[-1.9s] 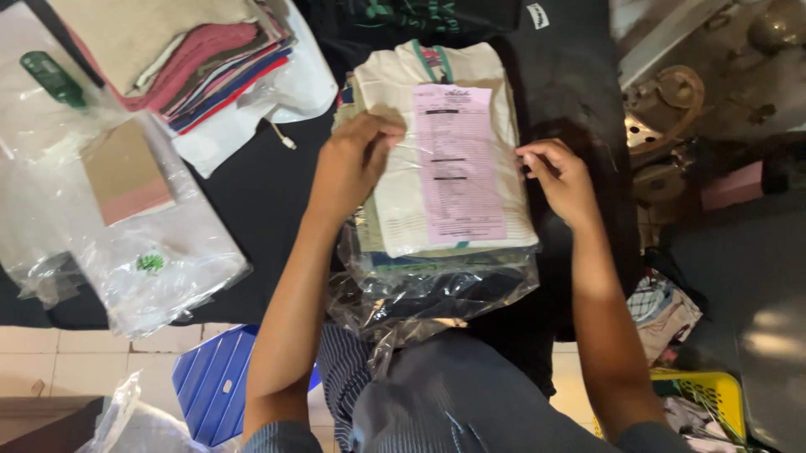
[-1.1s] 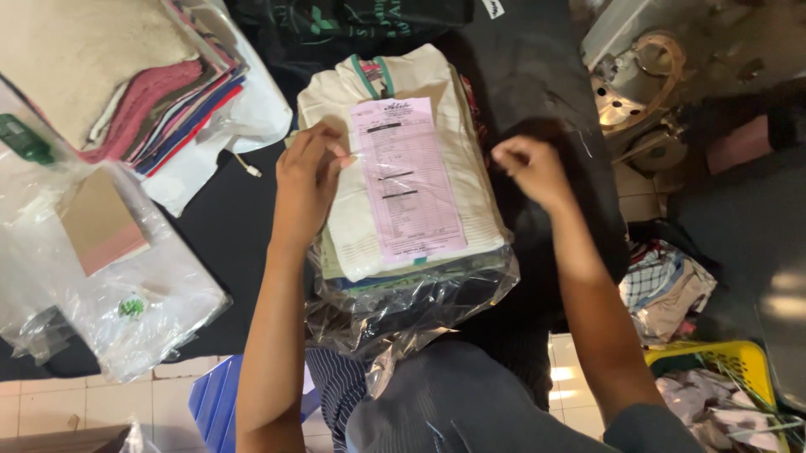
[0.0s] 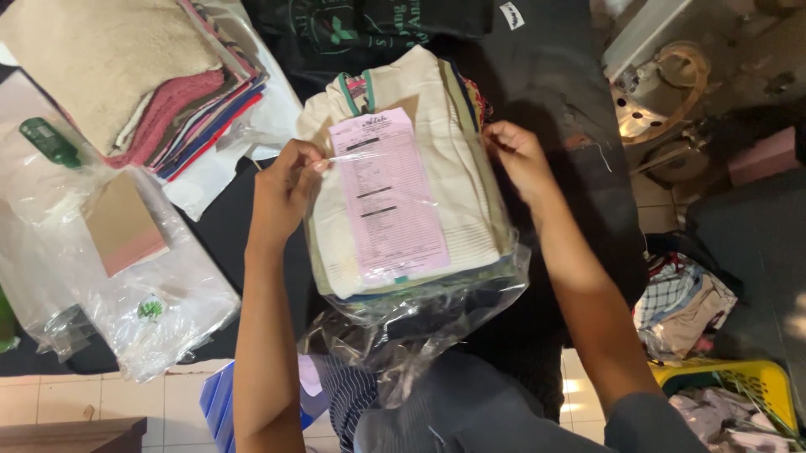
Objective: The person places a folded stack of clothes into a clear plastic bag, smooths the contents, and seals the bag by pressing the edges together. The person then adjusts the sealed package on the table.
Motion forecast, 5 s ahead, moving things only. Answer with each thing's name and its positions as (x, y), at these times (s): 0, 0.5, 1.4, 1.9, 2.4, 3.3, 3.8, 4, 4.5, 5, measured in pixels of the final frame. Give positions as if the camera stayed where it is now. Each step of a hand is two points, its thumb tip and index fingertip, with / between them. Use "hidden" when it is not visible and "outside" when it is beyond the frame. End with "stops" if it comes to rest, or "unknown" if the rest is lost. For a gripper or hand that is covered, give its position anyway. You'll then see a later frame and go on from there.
folded clothes stack with pink receipt: (403, 179) (407, 176) (385, 180) (385, 200) (377, 199) (405, 187) (406, 180) (390, 192) (394, 195) (405, 197)
clear plastic bag: (409, 249) (427, 251) (426, 256) (419, 259) (415, 256) (410, 250) (413, 244) (389, 240) (388, 243) (401, 242)
left hand: (320, 163)/(315, 163) (314, 145)/(316, 139) (344, 222)/(350, 216) (328, 210)/(332, 211) (324, 181)/(329, 183) (323, 157)/(320, 152) (317, 140)/(314, 137) (310, 136)/(310, 137) (323, 134)/(316, 130) (338, 121)/(334, 120)
right hand: (482, 141)/(480, 139) (491, 118)/(491, 106) (315, 199)/(315, 185) (315, 192)/(317, 185) (292, 161)/(300, 151) (468, 140)/(471, 133) (467, 132)/(462, 120) (494, 152)/(482, 143) (488, 191)/(484, 183) (498, 170)/(500, 167)

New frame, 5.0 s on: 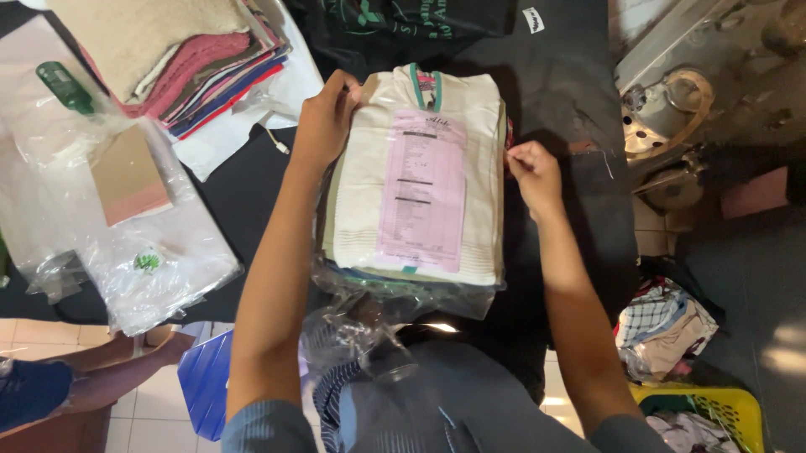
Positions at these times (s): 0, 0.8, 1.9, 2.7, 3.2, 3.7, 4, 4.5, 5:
folded clothes stack with pink receipt: (416, 176) (410, 181) (396, 196) (417, 190) (413, 212) (416, 242) (412, 248) stops
clear plastic bag: (408, 220) (396, 223) (351, 224) (381, 164) (393, 173) (406, 194) (406, 200) (402, 208) (401, 207)
left hand: (359, 92)/(354, 91) (374, 146)/(348, 109) (440, 262)/(434, 184) (370, 262)/(288, 202) (330, 196)/(317, 176) (338, 190)/(306, 170) (345, 243)/(312, 213) (338, 199)/(302, 175) (330, 213)/(305, 188)
right hand: (507, 158)/(509, 156) (491, 148)/(497, 135) (361, 106)/(371, 109) (484, 84)/(484, 86) (492, 147)/(467, 166) (503, 151)/(498, 133) (505, 204)/(478, 205) (482, 186)/(486, 151) (476, 207)/(487, 171)

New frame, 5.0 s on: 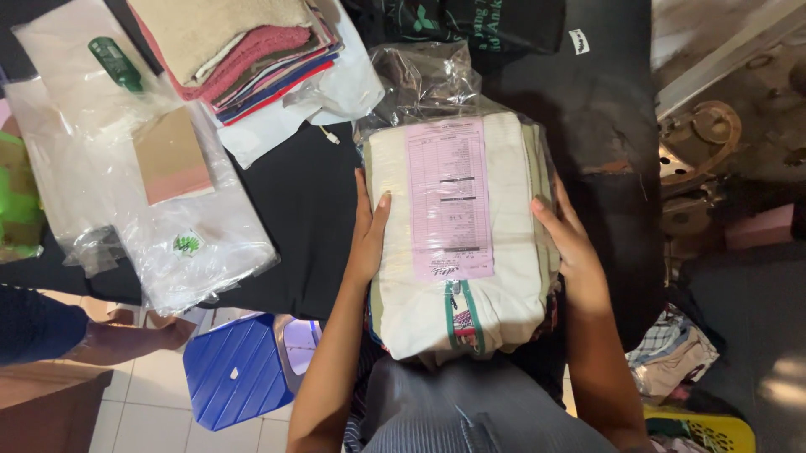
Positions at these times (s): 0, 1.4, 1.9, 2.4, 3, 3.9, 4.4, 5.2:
clear plastic bag: (455, 195) (460, 197) (462, 203) (455, 207) (461, 211) (459, 217) (455, 216) (460, 211)
left hand: (385, 195)/(357, 170) (377, 173)/(358, 145) (390, 221)/(363, 187) (396, 219)/(364, 180) (396, 199)/(366, 168) (417, 216)/(379, 169) (401, 236)/(361, 202) (401, 236)/(366, 198)
right hand: (533, 200)/(541, 167) (535, 200)/(552, 154) (544, 248)/(560, 192) (547, 217)/(557, 177) (550, 199)/(555, 162) (548, 202)/(549, 171) (547, 216)/(556, 177) (535, 211)/(554, 164)

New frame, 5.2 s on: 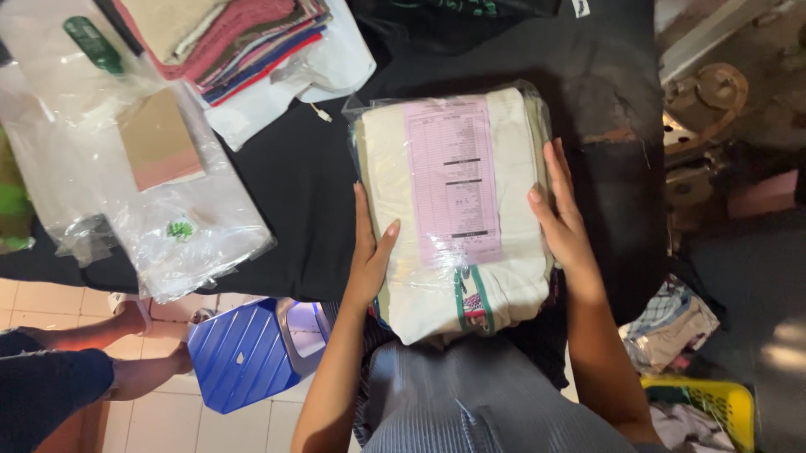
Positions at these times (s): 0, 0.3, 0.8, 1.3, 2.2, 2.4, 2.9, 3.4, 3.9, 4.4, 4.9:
folded clothes stack with pink receipt: (457, 211) (457, 208) (458, 168) (445, 139) (459, 128) (464, 119) (450, 134) (467, 136) (460, 135) (452, 136) (452, 136)
clear plastic bag: (455, 195) (454, 193) (456, 150) (445, 127) (459, 122) (465, 112) (450, 131) (467, 133) (460, 135) (455, 144) (454, 164)
left hand: (395, 222)/(359, 185) (407, 270)/(366, 215) (400, 203)/(366, 169) (384, 200)/(356, 166) (381, 189)/(371, 162) (375, 169)/(377, 154) (356, 209)/(357, 195) (357, 210)/(357, 217) (377, 218)/(373, 188) (345, 225)/(341, 223) (391, 268)/(354, 203)
right hand: (530, 192)/(548, 144) (524, 252)/(565, 176) (515, 183)/(560, 131) (504, 181)/(549, 141) (528, 191)/(528, 158) (536, 167)/(540, 145) (531, 210)/(523, 197) (575, 208)/(564, 204) (519, 222)/(527, 206) (540, 223)/(539, 206) (521, 259)/(595, 177)

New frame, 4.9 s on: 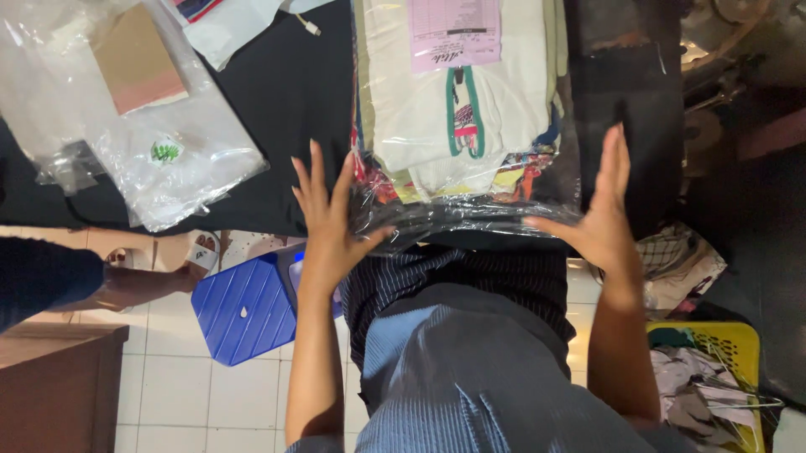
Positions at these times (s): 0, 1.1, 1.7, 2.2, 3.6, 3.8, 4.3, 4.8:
folded clothes stack with pink receipt: (458, 86) (460, 9) (462, 28) (462, 28) (462, 11) (464, 13) (452, 18) (449, 18)
clear plastic bag: (462, 116) (459, 49) (464, 73) (468, 82) (464, 59) (463, 63) (450, 65) (447, 69)
left hand: (390, 231)/(350, 158) (386, 148)/(407, 101) (352, 212)/(360, 161) (358, 214)/(342, 173) (429, 113)/(354, 67) (428, 133)/(352, 84) (428, 137)/(352, 116) (415, 130)/(350, 108)
right hand: (531, 223)/(620, 131) (510, 132)/(523, 83) (546, 171)/(589, 131) (590, 181)/(591, 156) (511, 98)/(567, 50) (501, 105)/(572, 52) (494, 108)/(553, 70) (493, 111)/(543, 82)

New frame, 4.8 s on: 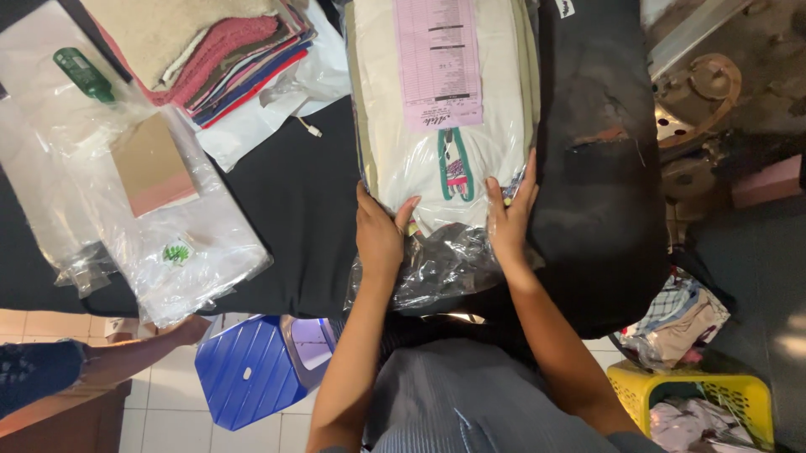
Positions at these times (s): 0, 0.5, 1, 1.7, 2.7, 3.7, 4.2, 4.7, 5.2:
folded clothes stack with pink receipt: (446, 107) (439, 117) (449, 120) (449, 120) (439, 127) (459, 85) (468, 82) (474, 119) (474, 119)
clear plastic bag: (446, 145) (443, 155) (456, 158) (454, 154) (444, 167) (461, 132) (469, 126) (470, 145) (469, 163)
left hand: (419, 199)/(358, 181) (409, 218)/(350, 199) (376, 258)/(361, 239) (380, 250)/(348, 225) (447, 179)/(423, 130) (456, 165)/(430, 124) (448, 150)/(425, 108) (422, 166)/(397, 121) (439, 288)/(428, 242)
right hand: (489, 179)/(534, 151) (515, 182)/(545, 157) (550, 223)/(554, 222) (497, 226)/(521, 186) (465, 190)/(500, 139) (460, 164)/(489, 121) (460, 151)/(490, 105) (509, 189)/(515, 149) (502, 287)/(499, 243)

